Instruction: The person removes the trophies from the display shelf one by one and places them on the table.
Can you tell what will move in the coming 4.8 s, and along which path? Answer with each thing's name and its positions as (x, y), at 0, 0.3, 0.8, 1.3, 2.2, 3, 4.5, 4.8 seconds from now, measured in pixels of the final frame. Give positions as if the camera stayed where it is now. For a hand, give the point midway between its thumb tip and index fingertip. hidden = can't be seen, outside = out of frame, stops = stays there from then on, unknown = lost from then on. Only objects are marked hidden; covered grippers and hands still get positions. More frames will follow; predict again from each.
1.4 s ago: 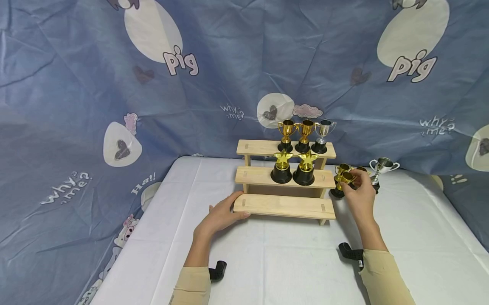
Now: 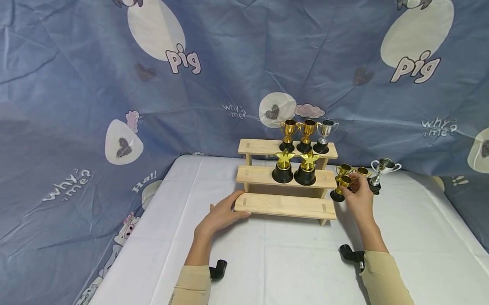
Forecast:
right hand: (340, 180) (341, 179) (347, 176) (349, 169) (329, 166) (318, 162) (309, 160) (315, 159)

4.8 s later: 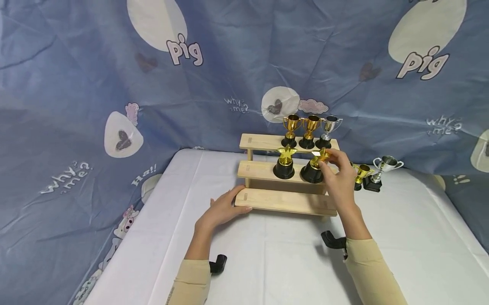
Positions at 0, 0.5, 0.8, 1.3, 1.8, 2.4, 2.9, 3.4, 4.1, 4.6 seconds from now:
gold star trophy: (316, 166) (332, 167) (345, 168) (362, 171) (367, 174) (374, 179) (365, 184) (362, 188) stops
right hand: (317, 156) (336, 156) (349, 158) (366, 160) (373, 163) (378, 168) (368, 176) (363, 179) stops

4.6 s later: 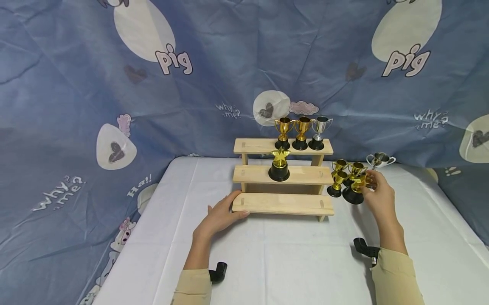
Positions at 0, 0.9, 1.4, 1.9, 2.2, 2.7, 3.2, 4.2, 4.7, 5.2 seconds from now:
right hand: (360, 179) (363, 170) (337, 165) (326, 165) (314, 165) (296, 165) (287, 161) (279, 159) (279, 158) (286, 158)

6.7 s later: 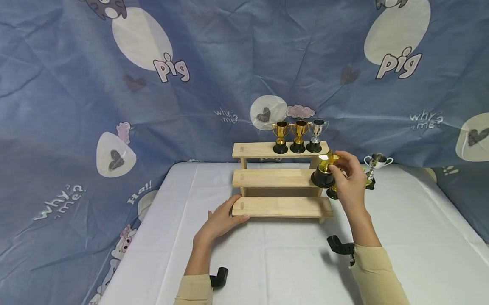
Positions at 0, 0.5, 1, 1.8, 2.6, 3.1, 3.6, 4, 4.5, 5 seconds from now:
gold star trophy: (325, 170) (343, 165) (366, 162) (386, 167) (390, 173) (380, 182) (376, 186) (376, 189) stops
right hand: (328, 159) (347, 155) (372, 150) (393, 155) (398, 162) (385, 172) (381, 178) (382, 181) stops

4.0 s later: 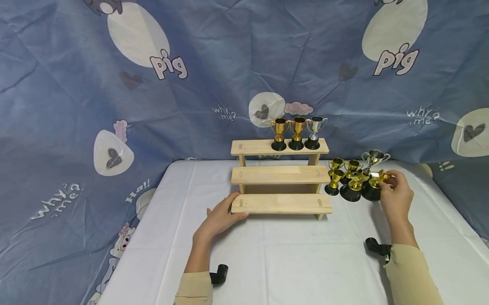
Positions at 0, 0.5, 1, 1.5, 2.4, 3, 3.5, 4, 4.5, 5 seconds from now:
right hand: (379, 178) (381, 180) (380, 180) (383, 179) (378, 166) (355, 157) (341, 154) (327, 148) (318, 140) (316, 133)

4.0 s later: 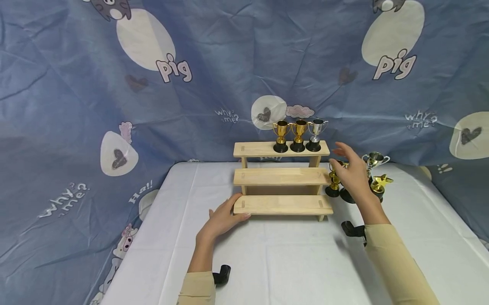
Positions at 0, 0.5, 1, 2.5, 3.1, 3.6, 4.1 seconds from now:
small silver cup trophy: (316, 135) (316, 135) (316, 135) (326, 136) (334, 145) (341, 152) (340, 162)
right hand: (328, 150) (319, 142) (317, 135) (319, 142) (326, 151) (332, 158) (333, 169)

